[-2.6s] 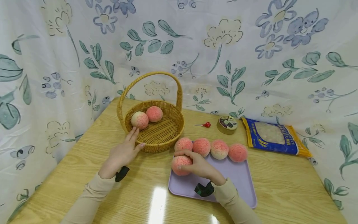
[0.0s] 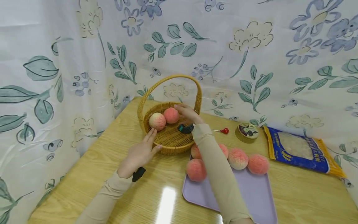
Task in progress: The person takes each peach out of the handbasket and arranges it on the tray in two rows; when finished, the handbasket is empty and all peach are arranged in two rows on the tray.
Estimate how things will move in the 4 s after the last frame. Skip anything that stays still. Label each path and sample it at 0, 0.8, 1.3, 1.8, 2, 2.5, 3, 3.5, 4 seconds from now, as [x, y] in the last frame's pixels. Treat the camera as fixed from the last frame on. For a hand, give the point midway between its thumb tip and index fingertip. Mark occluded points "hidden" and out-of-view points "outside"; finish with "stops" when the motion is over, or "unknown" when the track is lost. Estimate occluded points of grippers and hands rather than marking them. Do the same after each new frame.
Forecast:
pink peach: [171, 116] [167, 119] [167, 117] [166, 118] [168, 115] [194, 124] [220, 149] [222, 165] [220, 167]
right hand: [172, 105] [162, 111] [162, 111] [160, 110] [163, 107] [190, 115] [213, 141] [215, 156] [213, 158]

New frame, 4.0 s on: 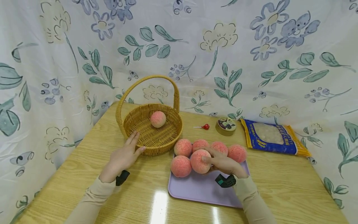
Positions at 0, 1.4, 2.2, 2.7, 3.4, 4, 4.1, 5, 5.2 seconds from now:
pink and cream peach: [158, 119] [158, 119] [158, 119] [158, 119] [158, 119] [163, 113] [161, 114] [150, 109] [151, 106]
right hand: [194, 153] [200, 161] [179, 120] [156, 110] [135, 120] [159, 108] [159, 109] [149, 105] [148, 101]

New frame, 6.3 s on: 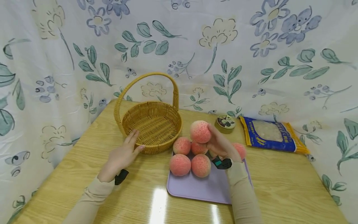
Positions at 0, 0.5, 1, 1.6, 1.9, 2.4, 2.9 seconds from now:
pink and cream peach: [200, 132] [210, 147] [215, 151] [220, 159] [221, 161] [221, 165] hidden
right hand: [198, 123] [205, 140] [211, 143] [219, 149] [219, 153] [217, 156] unknown

